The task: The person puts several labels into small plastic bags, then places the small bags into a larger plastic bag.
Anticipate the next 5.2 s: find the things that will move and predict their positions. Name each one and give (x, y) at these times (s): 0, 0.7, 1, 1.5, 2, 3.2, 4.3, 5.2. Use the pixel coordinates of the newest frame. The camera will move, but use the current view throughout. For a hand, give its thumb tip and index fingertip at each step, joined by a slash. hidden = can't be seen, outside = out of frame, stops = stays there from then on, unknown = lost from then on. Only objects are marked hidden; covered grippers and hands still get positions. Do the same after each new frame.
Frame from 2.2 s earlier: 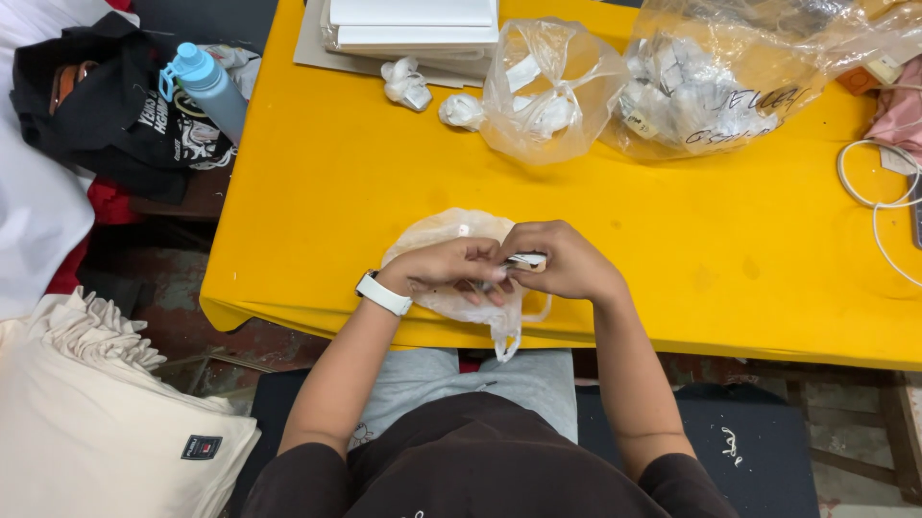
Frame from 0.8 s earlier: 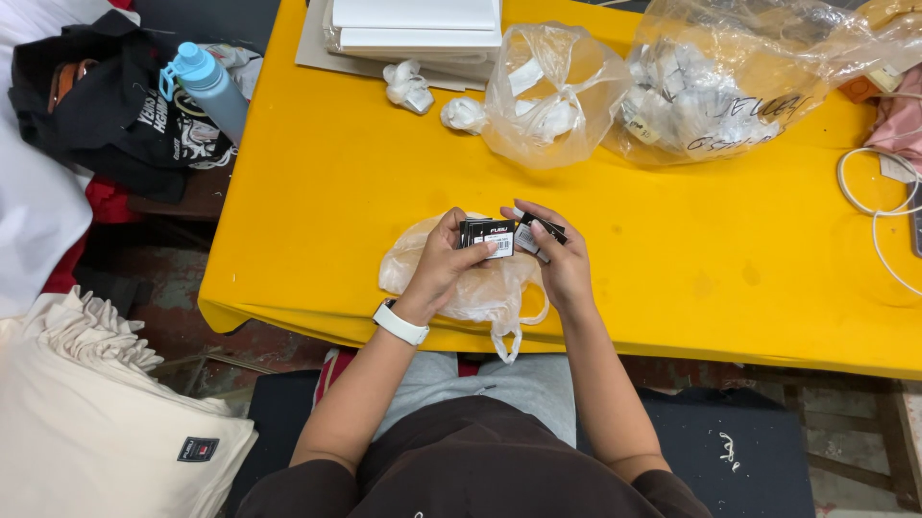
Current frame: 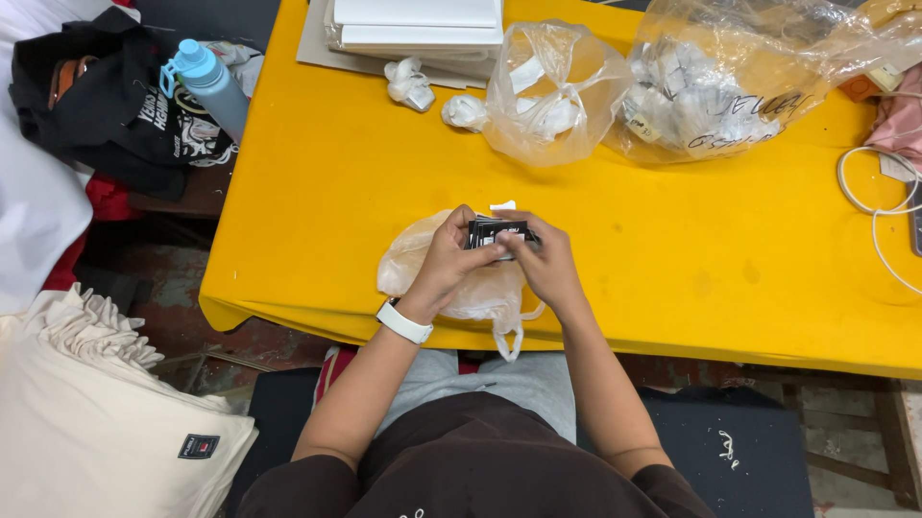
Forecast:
stack of black labels: (497, 236) (491, 237) (491, 240) (499, 243) (512, 243) (516, 242) (587, 240) hidden
small white plastic bag: (458, 276) (458, 276) (458, 276) (458, 276) (458, 276) (458, 276) (445, 258) (529, 248)
left hand: (502, 248)/(480, 233) (499, 243)/(476, 232) (498, 247)/(476, 235) (498, 250)/(480, 239) (505, 253)/(483, 241) (503, 251)/(479, 243) (490, 299)/(504, 266) (527, 297)/(556, 292)
right hand: (497, 236)/(495, 213) (562, 204)/(555, 177) (569, 205)/(554, 185) (535, 220)/(530, 200) (506, 239)/(508, 215) (501, 236)/(507, 208) (594, 245)/(595, 214) (490, 223)/(465, 209)

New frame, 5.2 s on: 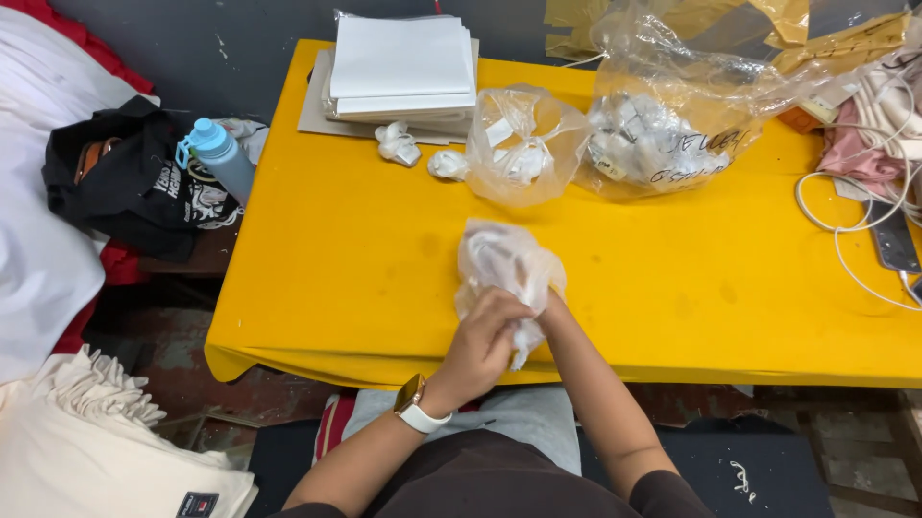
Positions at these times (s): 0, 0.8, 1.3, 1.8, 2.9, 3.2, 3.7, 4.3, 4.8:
small white plastic bag: (507, 276) (494, 272) (514, 236) (508, 338) (540, 303) (462, 268) (471, 296) (475, 308) (487, 305)
left hand: (511, 323)/(536, 315) (501, 320)/(484, 245) (480, 287)/(480, 262) (493, 336)/(494, 306) (465, 333)/(468, 320) (462, 260)/(456, 254) (461, 298)/(461, 289) (457, 308)/(465, 300) (483, 308)/(484, 294)
right hand: (475, 259)/(451, 248) (501, 296)/(496, 260) (482, 290)/(502, 237) (518, 296)/(512, 288) (593, 282)/(591, 251) (451, 324)/(463, 318) (492, 296)/(491, 288) (478, 314)/(487, 308) (495, 291)/(510, 288)

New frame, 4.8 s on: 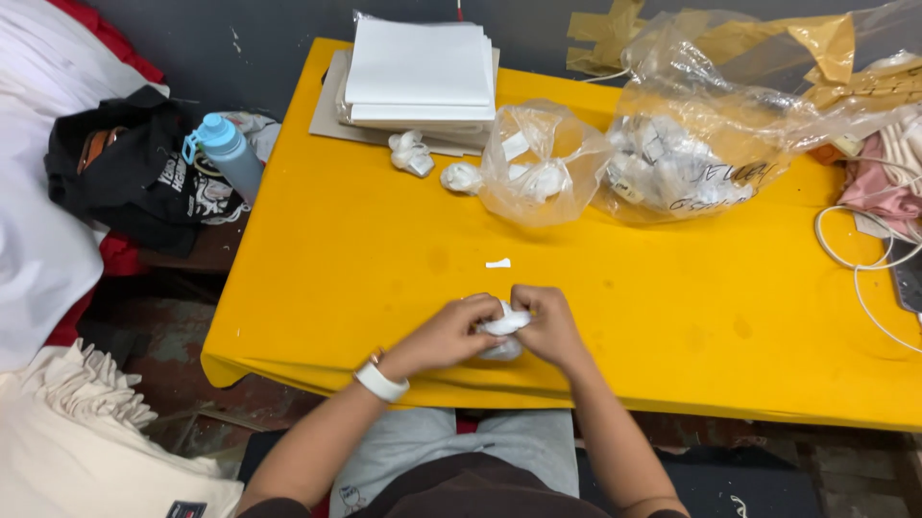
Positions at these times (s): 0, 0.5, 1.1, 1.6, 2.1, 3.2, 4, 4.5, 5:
small white plastic bag: (501, 331) (394, 193) stops
small white plastic bag: (537, 180) (540, 183) (566, 262) (496, 316) (488, 305) (481, 330) (484, 283) (461, 291) (481, 283)
larger clear plastic bag: (542, 163) (541, 164) (546, 186) (546, 199) stops
left hand: (496, 333)/(498, 319) (483, 172)/(482, 146) (490, 201)/(505, 205) (473, 299)/(473, 288) (437, 285)/(438, 280) (462, 285)/(469, 278) (466, 309)/(466, 301) (435, 311)/(477, 316) (411, 319)/(456, 298)
right hand: (508, 315)/(525, 313) (540, 175)/(544, 180) (572, 255)/(574, 246) (519, 299)/(524, 283) (528, 312)/(533, 315) (499, 319)/(519, 296) (516, 313)/(523, 258) (475, 286)/(458, 269) (487, 309)/(501, 260)

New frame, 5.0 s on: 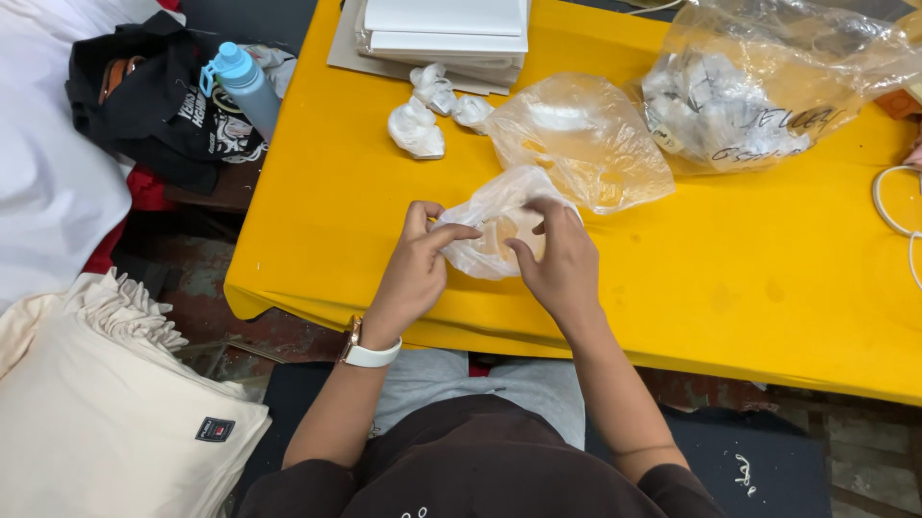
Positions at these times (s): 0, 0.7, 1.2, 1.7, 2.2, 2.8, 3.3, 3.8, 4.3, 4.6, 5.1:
small white plastic bag: (504, 223) (481, 241) (496, 249) (520, 243) (557, 259) (559, 272) (578, 294) stops
stack of black labels: hidden hidden (546, 229) (560, 253) (515, 234) (482, 242) (501, 246) (503, 249) (509, 245) (502, 252) (509, 246)
left hand: (430, 256)/(478, 236) (453, 255)/(458, 230) (437, 239)/(440, 230) (531, 293)/(516, 257) (524, 249)/(504, 228) (482, 240)/(460, 234) (503, 254)/(482, 244) (505, 256)/(486, 244) stops
right hand: (509, 251)/(528, 199) (395, 205)/(387, 189) (547, 239)/(548, 222) (559, 255)/(567, 237) (522, 271)/(555, 269) (564, 256)/(571, 255) (529, 234)/(526, 210) (561, 219)/(551, 201) (522, 242)/(525, 219) (543, 231)/(539, 213) (527, 239)/(520, 224)

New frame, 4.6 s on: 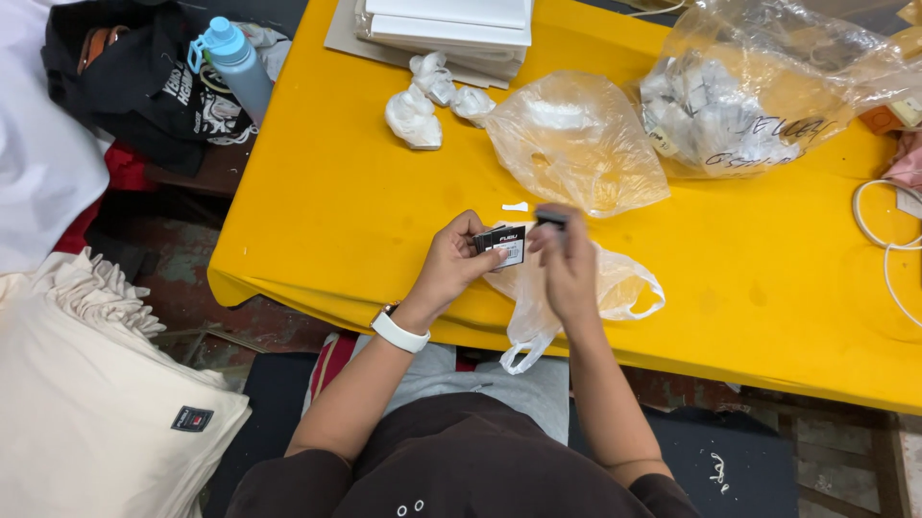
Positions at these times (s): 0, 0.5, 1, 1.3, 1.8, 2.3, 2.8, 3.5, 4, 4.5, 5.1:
small white plastic bag: (576, 292) (576, 292) (576, 292) (576, 292) (576, 292) (576, 292) (581, 270) (534, 251) (634, 290) (610, 268) (587, 272)
stack of black labels: (501, 246) (508, 241) (505, 246) (506, 248) (505, 249) (530, 238) (634, 316) (590, 275) hidden hidden hidden
left hand: (502, 255)/(485, 243) (501, 257)/(487, 244) (499, 256)/(484, 245) (500, 256)/(486, 246) (498, 257)/(486, 246) (508, 254)/(497, 246) (549, 288)/(576, 277) (558, 292)/(575, 247) (572, 323)/(555, 245) (523, 290)/(529, 261) (514, 309)/(519, 282)
right hand: (544, 226)/(541, 208) (528, 234)/(521, 219) (561, 226)/(556, 203) (556, 229)/(552, 204) (544, 230)/(542, 207) (547, 232)/(543, 206) (630, 321)/(606, 309) (575, 301)/(595, 259) (485, 287)/(517, 177) (576, 288)/(597, 233) (557, 278)/(563, 247)

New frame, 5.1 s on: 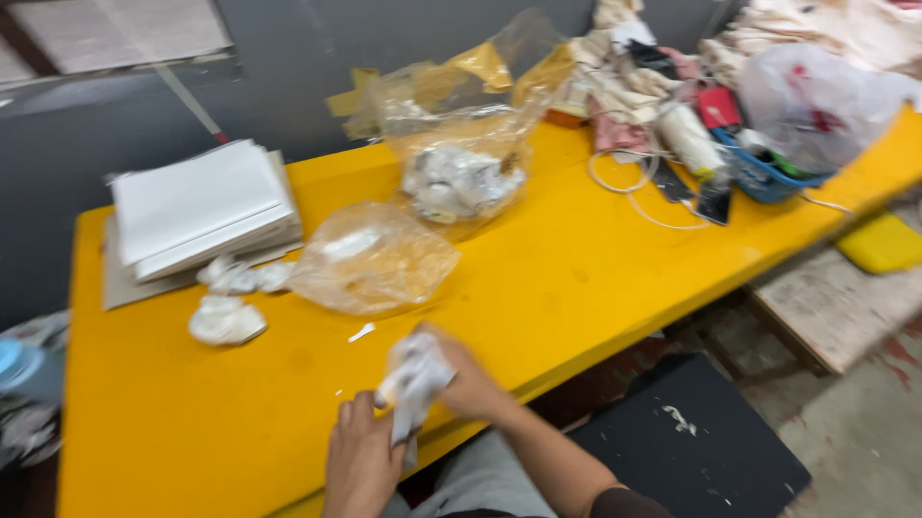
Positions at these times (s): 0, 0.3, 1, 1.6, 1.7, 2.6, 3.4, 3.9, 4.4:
small white plastic bag: (226, 321) (226, 321) (226, 321) (226, 321) (226, 321) (243, 325) (415, 380) (429, 281) hidden
small white plastic bag: (415, 377) (409, 378) (398, 420) (361, 391) (338, 390) (236, 294) (420, 354) (385, 264) hidden
left hand: (404, 434)/(395, 407) (401, 402)/(395, 393) (388, 417)/(389, 409) (344, 407)/(350, 398) (331, 406)/(330, 396) (238, 316)/(231, 292) (405, 359)/(402, 323) (377, 215)/(371, 219) (362, 269)/(351, 236)
right hand: (408, 390)/(400, 361) (389, 372)/(384, 356) (397, 407)/(395, 399) (362, 377)/(392, 373) (347, 374)/(357, 365) (283, 285)/(265, 275) (420, 384)/(426, 338) (431, 268)/(408, 268) (379, 286)/(371, 274)

